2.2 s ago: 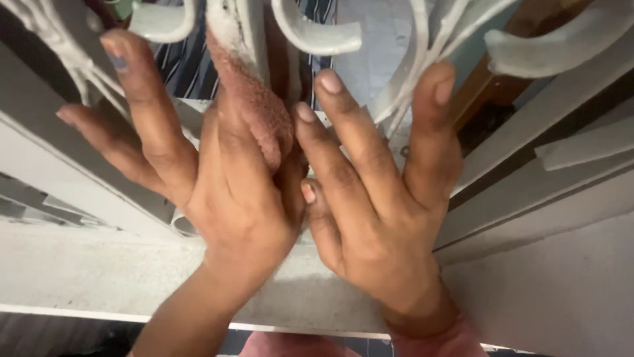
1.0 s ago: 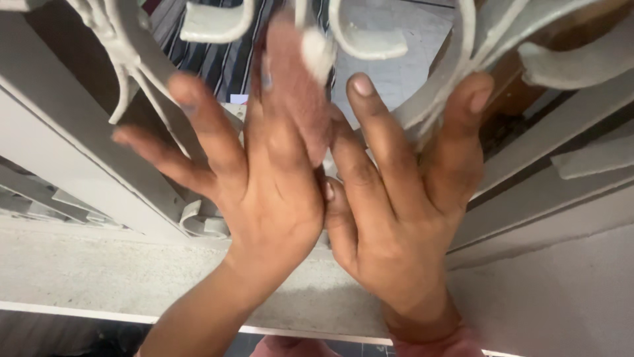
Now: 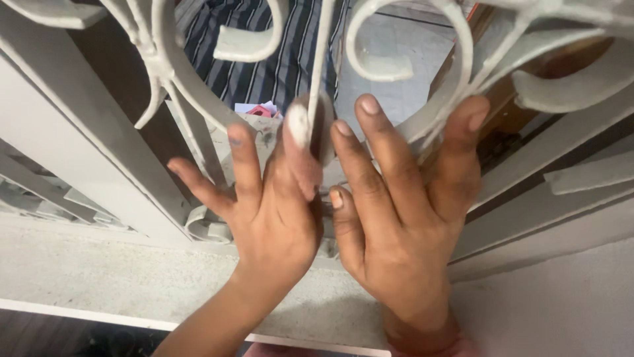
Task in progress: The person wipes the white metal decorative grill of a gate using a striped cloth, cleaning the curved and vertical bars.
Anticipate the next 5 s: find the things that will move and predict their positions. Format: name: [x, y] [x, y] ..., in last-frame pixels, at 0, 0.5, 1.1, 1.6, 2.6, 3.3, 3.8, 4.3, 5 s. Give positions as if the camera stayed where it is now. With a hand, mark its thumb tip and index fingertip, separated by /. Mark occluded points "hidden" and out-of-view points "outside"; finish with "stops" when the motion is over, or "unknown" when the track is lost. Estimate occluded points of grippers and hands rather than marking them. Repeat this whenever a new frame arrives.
brown and white striped cloth: [304, 144] [322, 115] [332, 127] [276, 133] [157, 111] [152, 87] [69, 167] [94, 127] [68, 126]
left hand: [302, 164]/[287, 125] [295, 146]/[287, 121] [288, 148]/[300, 117] [244, 153]/[243, 118] [160, 167]/[156, 132] [188, 156]/[181, 132] [125, 215]/[55, 213] [126, 186]/[105, 155] [95, 205]/[69, 171]
right hand: [339, 180]/[344, 132] [350, 178]/[350, 137] [347, 169]/[373, 132] [232, 102]/[271, 30] [256, 121]/[282, 45] [233, 127]/[281, 46] [248, 143]/[289, 38] [224, 123]/[262, 43] [234, 122]/[254, 41]

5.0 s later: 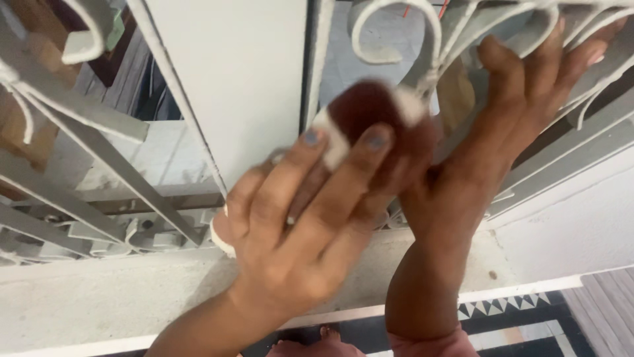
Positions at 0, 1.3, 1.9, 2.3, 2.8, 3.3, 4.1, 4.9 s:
brown and white striped cloth: [357, 134] [237, 66] [255, 112] [264, 106] [259, 59] [263, 105] [281, 88] [223, 98]
left hand: [377, 190]/[389, 163] [238, 148]/[239, 94] [254, 163]/[260, 144] [259, 160]/[267, 134] [270, 127]/[272, 83] [288, 149]/[295, 127] [284, 152]/[294, 124] [227, 149]/[226, 113]
right hand: [433, 111]/[494, 45] [308, 122]/[330, 51] [284, 86]/[374, 11] [290, 82]/[363, 3] [305, 58]/outside [316, 76]/[341, 36] [339, 83]/[343, 41] [251, 134]/[263, 58]

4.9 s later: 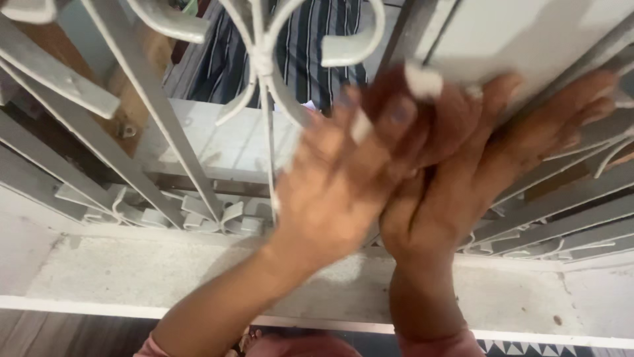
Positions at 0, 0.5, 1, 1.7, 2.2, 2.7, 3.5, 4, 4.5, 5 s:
brown and white striped cloth: [416, 109] [307, 13] [278, 37] [269, 86] [248, 119] [254, 113] [233, 87] [240, 117] [309, 174] [227, 32]
left hand: [402, 158]/[416, 124] [297, 64]/[289, 25] [264, 111]/[255, 70] [274, 111]/[256, 82] [279, 146]/[268, 129] [283, 137]/[273, 118] [246, 118]/[226, 101] [256, 158]/[261, 134] [315, 230]/[292, 209] [173, 43]/outside
right hand: [425, 146]/[482, 78] [393, 136]/[502, 61] [351, 141]/[435, 78] [352, 143]/[434, 81] [348, 141]/[432, 81] [346, 143]/[429, 85] [350, 143]/[433, 80] [347, 140]/[432, 77] [272, 172]/[305, 131] [274, 72]/[252, 31]

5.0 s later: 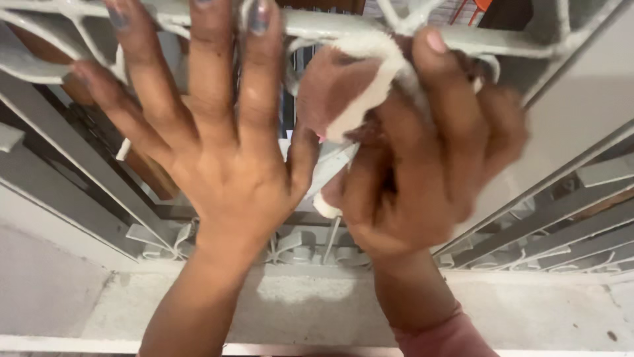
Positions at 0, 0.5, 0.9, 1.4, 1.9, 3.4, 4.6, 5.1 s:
brown and white striped cloth: [355, 94] [373, 105] [375, 143] [368, 191] [379, 176] [382, 195] [385, 181] [388, 188]
left hand: [286, 102]/[264, 22] [260, 110]/[294, 47] [307, 134]/[306, 85] [315, 151]/[313, 107] [333, 177]/[325, 136] [319, 173]/[328, 144] [328, 176]/[325, 139] [328, 190]/[319, 144]
right hand: [389, 124]/[384, 94] [403, 152]/[392, 104] [379, 170]/[385, 132] [388, 185]/[396, 153] [391, 177]/[396, 150] [398, 186]/[402, 167] [410, 201]/[400, 186] [405, 198]/[403, 169]

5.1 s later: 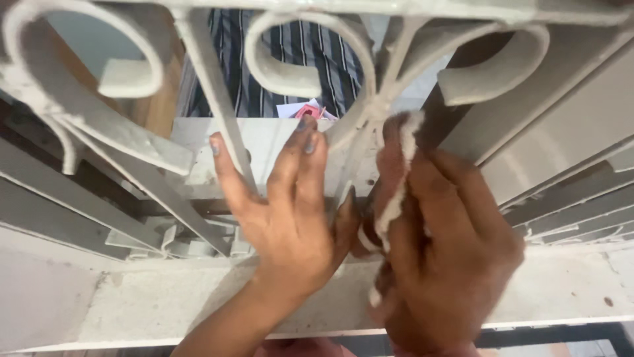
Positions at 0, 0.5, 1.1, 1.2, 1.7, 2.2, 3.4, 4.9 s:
brown and white striped cloth: [394, 183] [405, 214] [184, 127] [160, 119] [120, 129] [204, 131] [190, 178] [176, 174]
left hand: [324, 184]/[310, 134] [330, 199]/[301, 143] [239, 185]/[234, 141] [248, 136]/[246, 96] [228, 161]/[194, 112] [233, 185]/[230, 133] [232, 226]/[219, 178] [223, 231]/[215, 208]
right hand: [414, 194]/[413, 162] [432, 197]/[431, 167] [295, 172]/[331, 74] [294, 158]/[325, 55] [287, 178]/[301, 95] [285, 181]/[298, 99] [272, 188]/[303, 107] [210, 196]/[229, 112]

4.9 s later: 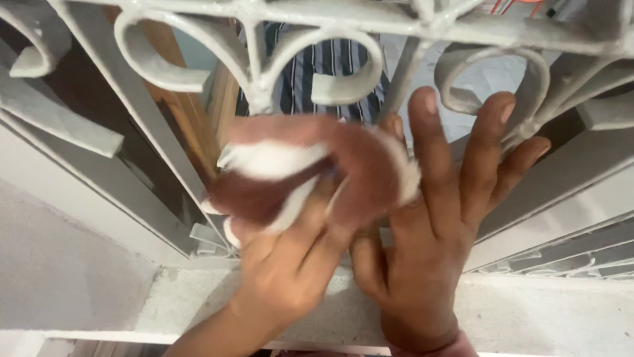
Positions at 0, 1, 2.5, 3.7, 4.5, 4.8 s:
brown and white striped cloth: [307, 174] [281, 182] [165, 179] [180, 126] [13, 121] [48, 158]
left hand: [341, 227]/[343, 206] [314, 226]/[316, 198] [233, 204]/[218, 164] [263, 161]/[251, 141] [135, 187]/[94, 138] [163, 207]/[128, 177]
right hand: [358, 193]/[381, 122] [350, 194]/[389, 113] [261, 224]/[295, 134] [267, 219]/[298, 135] [268, 203]/[296, 124] [274, 201]/[296, 124]

